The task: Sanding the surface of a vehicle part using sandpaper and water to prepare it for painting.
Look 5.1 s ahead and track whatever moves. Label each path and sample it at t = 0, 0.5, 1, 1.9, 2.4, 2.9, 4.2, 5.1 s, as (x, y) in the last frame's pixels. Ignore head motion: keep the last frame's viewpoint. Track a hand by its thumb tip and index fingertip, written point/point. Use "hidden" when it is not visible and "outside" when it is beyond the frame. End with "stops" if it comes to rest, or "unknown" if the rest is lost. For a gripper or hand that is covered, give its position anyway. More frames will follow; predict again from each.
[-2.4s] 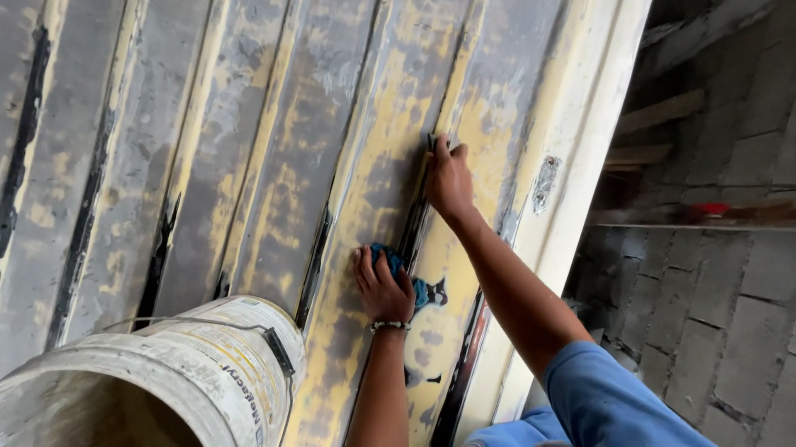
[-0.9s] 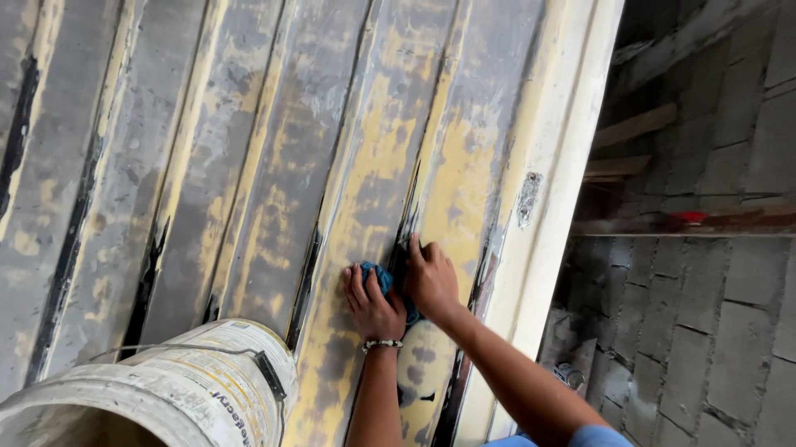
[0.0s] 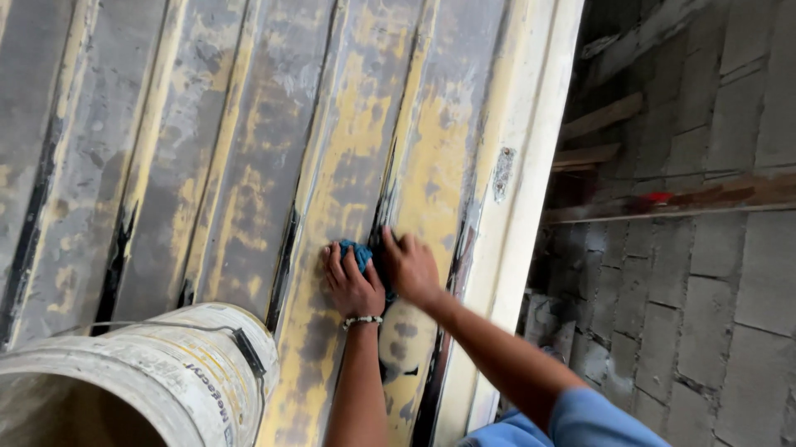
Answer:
black folded sandpaper: (393, 243) (433, 252) (463, 203) (444, 224) (450, 207) (467, 168) (479, 177) (494, 83)
blue rag: (358, 258) (369, 269) (367, 264) (427, 213) (415, 211) (409, 227) (415, 228) (415, 224)
left hand: (365, 258)/(348, 247) (367, 257)/(358, 238) (371, 256)/(358, 238) (431, 208)/(427, 196) (424, 219)/(418, 192) (415, 246)/(411, 212) (421, 247)/(418, 216) (421, 243)/(417, 210)
right hand: (383, 262)/(384, 228) (439, 267)/(428, 241) (459, 217)/(457, 190) (433, 244)/(431, 220) (455, 223)/(444, 191) (463, 185)/(462, 153) (484, 196)/(482, 165) (490, 102)/(496, 70)

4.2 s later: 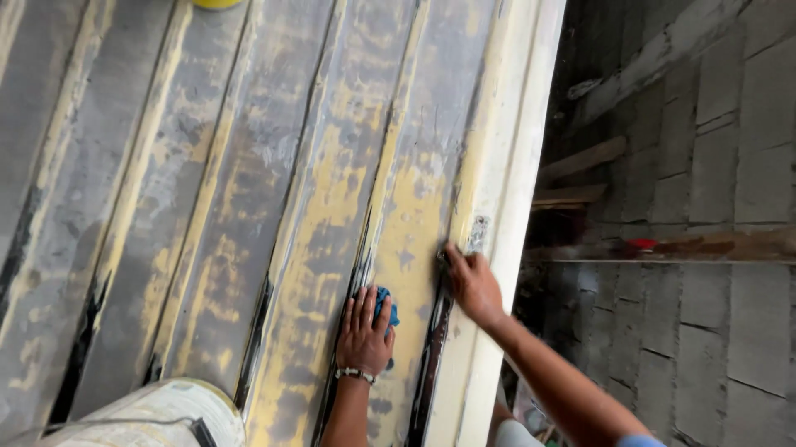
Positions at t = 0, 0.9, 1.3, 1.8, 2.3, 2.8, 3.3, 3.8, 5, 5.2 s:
black folded sandpaper: (446, 255) (457, 167) (449, 203) (447, 243) (446, 223) (430, 241) (401, 209) (390, 205) (377, 236) (390, 189)
blue rag: (384, 307) (384, 303) (384, 308) (384, 311) (384, 308) (387, 307) (379, 302) (374, 296) stops
left hand: (391, 326)/(387, 295) (391, 322)/(385, 289) (390, 325)/(386, 295) (392, 329)/(386, 298) (391, 325)/(386, 296) (395, 325)/(389, 296) (388, 321)/(378, 293) (382, 312)/(374, 285) stops
right hand: (452, 273)/(448, 244) (454, 183)/(458, 156) (456, 216)/(450, 190) (450, 256)/(445, 229) (440, 248)/(440, 222) (429, 255)/(435, 230) (386, 219)/(409, 200) (398, 225)/(394, 188) (372, 256)/(366, 230) (383, 209)/(382, 185)

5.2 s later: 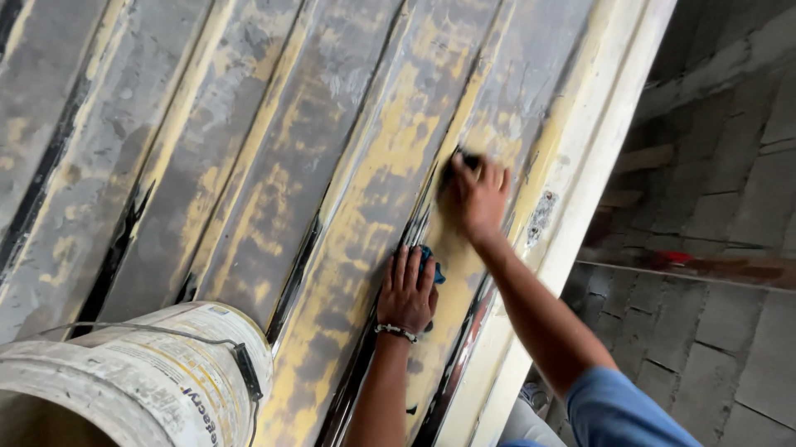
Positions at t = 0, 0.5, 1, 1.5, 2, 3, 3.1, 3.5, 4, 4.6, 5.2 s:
black folded sandpaper: (465, 161) (443, 207) (471, 155) (458, 175) (446, 206) (469, 156) (483, 110) (487, 98) (468, 130) (483, 110) (485, 102)
left hand: (433, 285)/(430, 258) (433, 285)/(430, 257) (436, 280)/(431, 248) (435, 274)/(427, 241) (437, 274)/(428, 245) (437, 275)/(429, 248) (433, 277)/(427, 248) (431, 277)/(425, 249) (435, 271)/(427, 243) (443, 272)/(435, 244) (442, 271)/(434, 243)
right hand: (452, 181)/(457, 155) (432, 221)/(437, 188) (446, 189)/(454, 157) (441, 197)/(450, 165) (437, 229)/(439, 194) (455, 177)/(459, 148) (464, 140)/(470, 106) (470, 120)/(478, 92) (458, 150)/(465, 124) (470, 123)/(480, 96) (466, 127)/(477, 99)

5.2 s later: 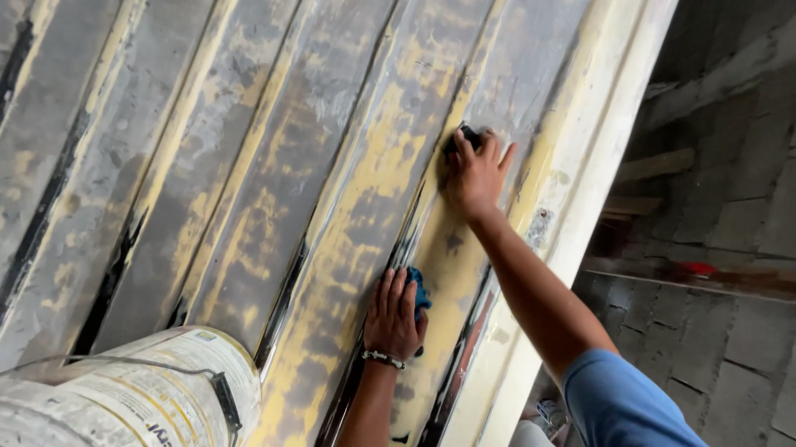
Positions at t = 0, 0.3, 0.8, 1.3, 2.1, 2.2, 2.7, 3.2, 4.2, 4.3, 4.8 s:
black folded sandpaper: (466, 138) (426, 266) (462, 250) (502, 209) (519, 195) (510, 203) (484, 260) (472, 293) (520, 200) (546, 140) (545, 136)
blue rag: (415, 289) (413, 297) (417, 283) (419, 281) (419, 281) (418, 279) (415, 274) (416, 276) (428, 268) (429, 267) (433, 260)
left hand: (420, 307)/(412, 280) (417, 305)/(408, 286) (421, 298)/(413, 279) (422, 294)/(414, 277) (422, 294)/(415, 275) (421, 292)/(412, 273) (419, 288)/(411, 269) (420, 290)/(411, 270) (431, 282)/(423, 262) (431, 281)/(424, 263) (439, 270)/(430, 256)
right hand: (447, 162)/(459, 135) (421, 308)/(414, 265) (456, 273)/(459, 246) (490, 226)/(500, 198) (507, 211)/(508, 189) (499, 221)/(504, 195) (477, 279)/(479, 253) (467, 301)/(469, 274) (512, 217)/(513, 192) (538, 150)/(539, 129) (537, 152)/(542, 128)

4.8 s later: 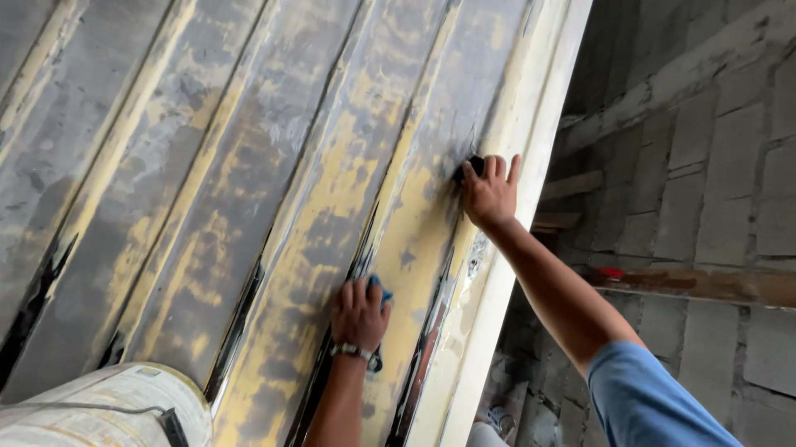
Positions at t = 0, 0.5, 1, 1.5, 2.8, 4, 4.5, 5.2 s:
black folded sandpaper: (470, 168) (460, 193) (462, 204) (475, 200) (489, 170) (433, 136) (416, 169) (426, 144)
blue rag: (377, 292) (384, 262) (392, 258) (398, 257) (396, 252) (391, 248) stops
left hand: (384, 301)/(374, 288) (399, 264)/(377, 255) (404, 260)/(385, 251) (406, 263)/(393, 248) (405, 260)/(393, 245) (402, 257)/(388, 243) (401, 251)/(388, 236) (397, 252)/(384, 242)
right hand: (465, 182)/(467, 160) (449, 206)/(453, 184) (451, 224)/(452, 203) (464, 221)/(462, 201) (470, 190)/(477, 174) (420, 148)/(425, 130) (403, 189)/(408, 166) (409, 165)/(415, 143)

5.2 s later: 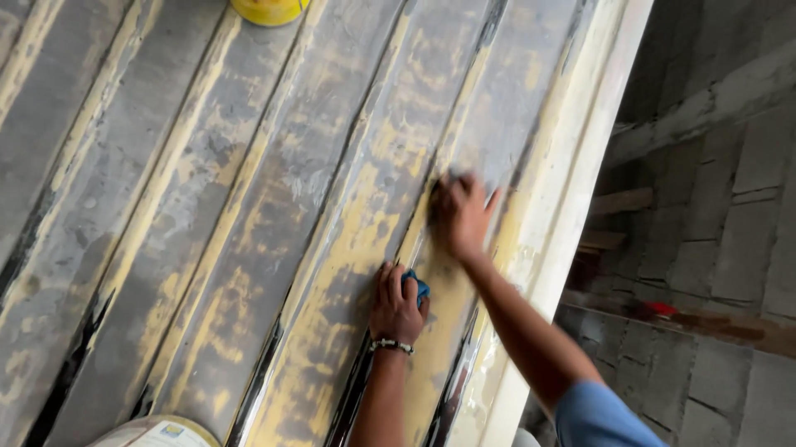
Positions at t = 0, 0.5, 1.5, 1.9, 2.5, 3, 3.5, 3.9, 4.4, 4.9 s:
black folded sandpaper: (454, 186) (435, 204) (428, 204) (434, 213) (448, 173) (433, 225) (435, 220) (432, 228) (457, 202) (447, 293)
blue rag: (414, 288) (413, 286) (409, 283) (410, 283) (405, 287) (407, 289) (407, 285) (405, 284) (398, 282) (398, 331)
left hand: (422, 293)/(409, 282) (422, 293)/(409, 281) (419, 292)/(406, 277) (416, 292)/(404, 280) (415, 295)/(401, 281) (415, 297)/(403, 282) (415, 294)/(403, 280) (414, 293)/(401, 274) (406, 294)/(405, 265) (410, 343)/(403, 316)
right hand: (436, 206)/(442, 185) (422, 224)/(424, 200) (427, 227)/(422, 200) (429, 224)/(433, 197) (435, 190)/(440, 167) (421, 239)/(427, 208) (420, 243)/(421, 214) (415, 261)/(420, 226) (453, 221)/(454, 192) (443, 319)/(438, 290)

